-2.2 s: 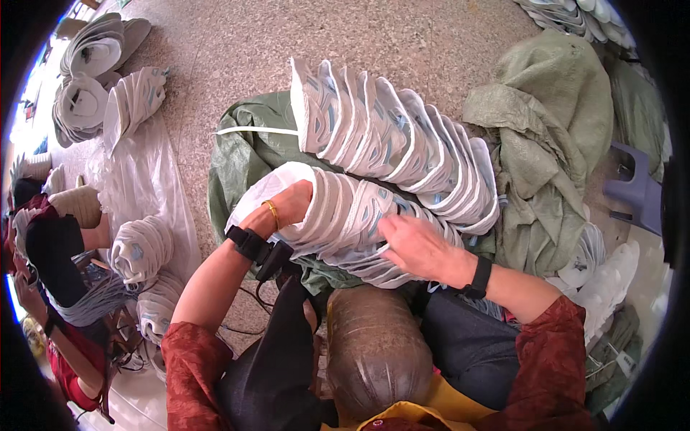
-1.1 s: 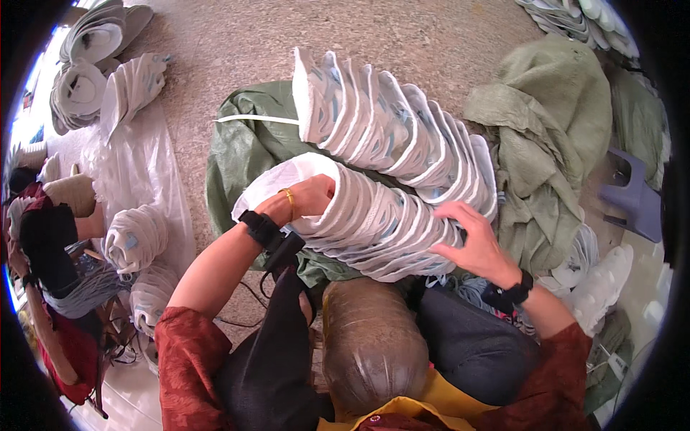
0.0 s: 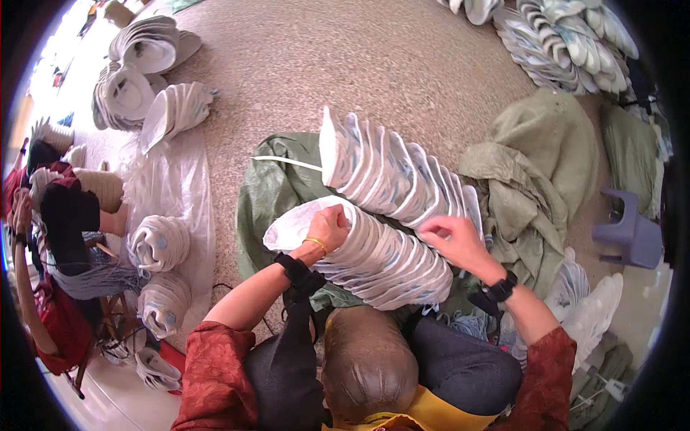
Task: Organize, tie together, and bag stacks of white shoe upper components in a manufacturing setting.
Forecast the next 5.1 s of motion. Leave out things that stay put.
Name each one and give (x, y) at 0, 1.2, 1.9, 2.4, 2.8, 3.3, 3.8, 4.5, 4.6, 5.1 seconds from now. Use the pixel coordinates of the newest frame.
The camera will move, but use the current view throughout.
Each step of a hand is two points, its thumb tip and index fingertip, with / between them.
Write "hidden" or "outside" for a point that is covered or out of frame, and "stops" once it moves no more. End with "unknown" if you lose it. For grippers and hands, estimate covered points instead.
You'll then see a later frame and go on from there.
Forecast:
stack of white shoe uppers: (372, 256) (354, 253) (354, 253) (354, 253) (354, 253) (354, 253) (354, 253) (353, 250) (350, 252) (372, 262)
stack of white shoe uppers: (399, 178) (399, 178) (399, 178) (399, 178) (399, 178) (399, 178) (399, 178) (396, 174) (398, 174) (448, 188)
white tying strap: (289, 162) (322, 198) (336, 198) (341, 199) (337, 202) (331, 202) (342, 199) (349, 210) (364, 221) (385, 252)
left hand: (342, 224)/(340, 223) (324, 203)/(312, 205) (341, 205)/(331, 201) (336, 203)/(331, 198) (335, 205)/(334, 210) (326, 207)/(325, 206) (297, 222)/(292, 222) (314, 192)/(310, 213) (330, 196)/(322, 217) (307, 218)/(299, 238)
right hand: (424, 235)/(422, 231) (332, 199)/(336, 198) (331, 194)/(343, 200) (338, 189)/(343, 197) (339, 196)/(337, 191) (337, 200)/(334, 197) (385, 192)/(379, 189) (367, 185)/(370, 200) (383, 188)/(389, 207) (448, 239)/(456, 244)

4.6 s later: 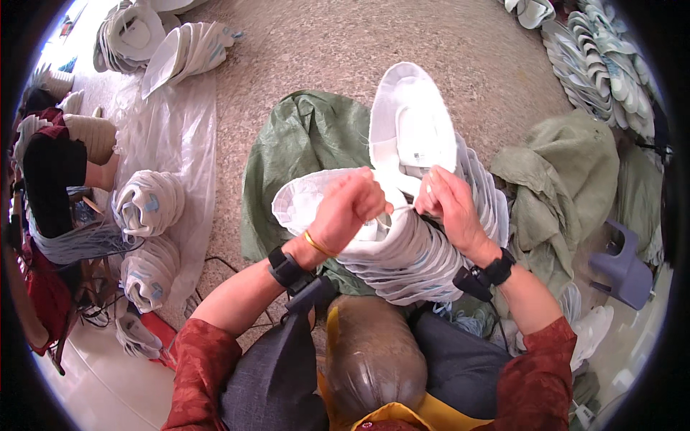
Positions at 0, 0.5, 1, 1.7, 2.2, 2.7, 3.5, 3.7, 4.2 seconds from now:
stack of white shoe uppers: (383, 242) (409, 258) (396, 253) (399, 247) (396, 254) (400, 283) (398, 240) (392, 242) (381, 241)
stack of white shoe uppers: (437, 159) (507, 194) (471, 173) (449, 165) (467, 176) (579, 273) (510, 203) (462, 160) (449, 157)
white tying strap: (401, 208) (427, 248) (411, 232) (403, 215) (418, 228) (487, 310) (440, 245) (403, 201) (389, 188)
left hand: (370, 174)/(358, 197) (343, 197)/(329, 220) (373, 244)/(360, 234) (371, 245)/(367, 242) (414, 239)/(412, 252) (487, 337)/(469, 352) (429, 247)/(409, 252) (415, 205)/(400, 207) (386, 169)/(382, 199)
right hand: (433, 175)/(435, 198) (493, 246)/(498, 252) (443, 229)/(452, 229) (434, 224)/(440, 226) (442, 191)/(442, 222) (502, 310)/(500, 332) (479, 209)/(482, 239) (415, 179)/(416, 205) (398, 187)/(395, 180)

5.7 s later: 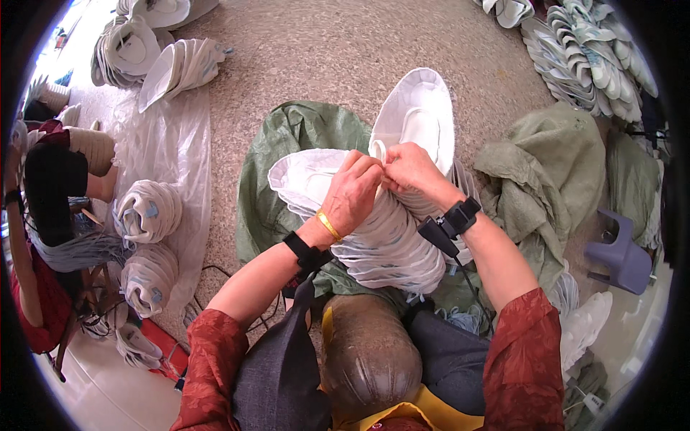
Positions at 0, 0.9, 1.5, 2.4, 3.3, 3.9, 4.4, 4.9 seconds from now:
stack of white shoe uppers: (372, 232) (372, 232) (372, 232) (379, 233) (447, 260) (559, 416) (528, 408) (487, 421)
stack of white shoe uppers: (426, 151) (426, 151) (426, 151) (438, 173) (516, 203) (578, 409) outside outside
white tying strap: (381, 156) (378, 181) (379, 185) (381, 193) (430, 178) (571, 396) (519, 418) (488, 428)
left hand: (378, 181)/(383, 177) (378, 184)/(367, 183) (372, 182)/(366, 182) (371, 212)/(361, 193) (413, 242)/(439, 190) outside outside outside
right hand: (386, 172)/(388, 175) (392, 175)/(390, 171) (392, 186)/(396, 180) (444, 257)/(455, 260) (491, 278)/(494, 255) (521, 412)/(525, 393) (479, 422)/(485, 402) outside/(463, 414)

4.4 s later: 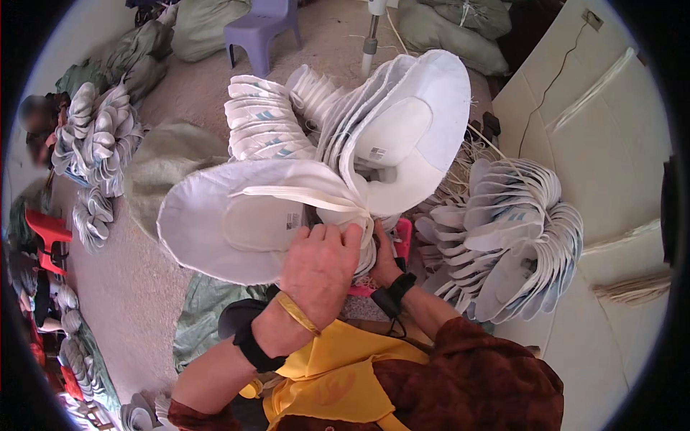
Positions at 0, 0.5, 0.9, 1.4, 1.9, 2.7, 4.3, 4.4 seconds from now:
stack of white shoe uppers: (275, 221) (316, 257) (338, 267) (344, 253) (346, 256) (344, 261) (341, 206) (343, 206)
stack of white shoe uppers: (394, 135) (404, 141) (367, 166) (367, 156) (380, 163) (399, 157) (388, 146) (390, 146)
white tying strap: (318, 200) (346, 237) (336, 243) (338, 232) (341, 233) (359, 234) (342, 179) (344, 178)
left hand: (334, 262)/(348, 239) (380, 284)/(390, 263) (380, 280)/(376, 259) (383, 258)/(378, 239) (388, 257)/(383, 239) (415, 255)/(414, 238) (354, 208)/(359, 196) (355, 207)/(361, 195)
right hand: (379, 219)/(350, 220) (411, 226)/(387, 230) (417, 230)/(406, 231) (422, 219)/(411, 220) (421, 232)/(404, 233) (420, 249)/(404, 245) (391, 249)/(407, 228) (391, 250)/(409, 228)

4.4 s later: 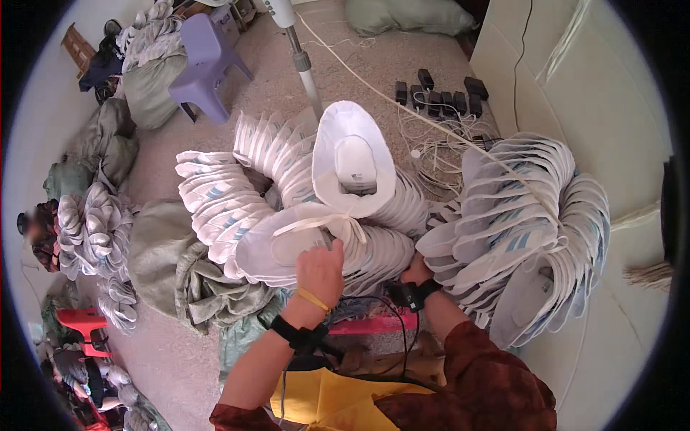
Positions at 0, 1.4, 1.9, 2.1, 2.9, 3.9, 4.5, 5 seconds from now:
stack of white shoe uppers: (334, 250) (352, 238) (372, 227) (367, 226) (363, 224) (361, 233) (353, 246) (353, 246)
stack of white shoe uppers: (364, 172) (378, 155) (398, 149) (389, 150) (390, 153) stops
white tying strap: (327, 222) (345, 211) (383, 210) (377, 214) (384, 208) hidden hidden hidden
left hand: (335, 266)/(337, 252) (356, 264)/(359, 250) (390, 266)/(398, 249) (395, 271)/(404, 252) (369, 278)/(372, 261) (285, 330)/(270, 324) (228, 407)/(223, 407) (236, 420)/(233, 421)
right hand: (402, 273)/(417, 245) (399, 240)/(414, 224) (406, 224)/(398, 227) (409, 223)/(397, 224) (408, 220)/(403, 205) (415, 207)/(411, 204) (422, 218)/(419, 218) (383, 308)/(388, 300)

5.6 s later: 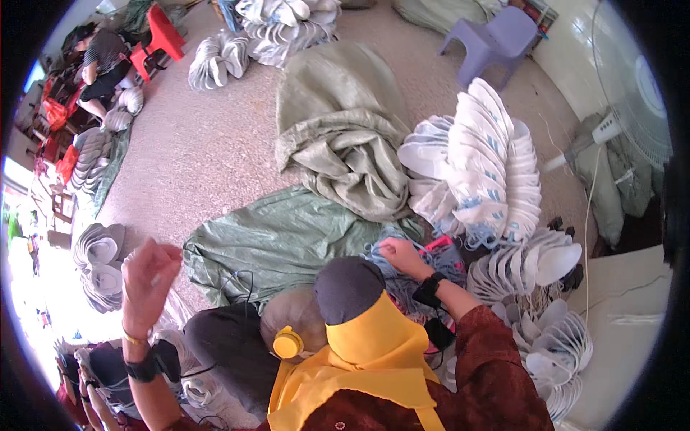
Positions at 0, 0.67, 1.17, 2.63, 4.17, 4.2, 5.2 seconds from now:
olive woven sack: (343, 129) (336, 123) (324, 130) (315, 128) (328, 119) (329, 118) (353, 127)
left hand: (176, 265)/(169, 265) (280, 196)/(271, 191) (305, 174)/(296, 165) (273, 140)/(256, 129) (307, 94)/(299, 81) (308, 93)/(298, 79) (333, 79)/(322, 71)
right hand: (381, 252)/(383, 247) (331, 167)/(346, 153) (303, 189)/(303, 174) (340, 97)/(334, 91) (353, 97)/(355, 85) (354, 96)/(357, 85) (387, 121)/(391, 111)

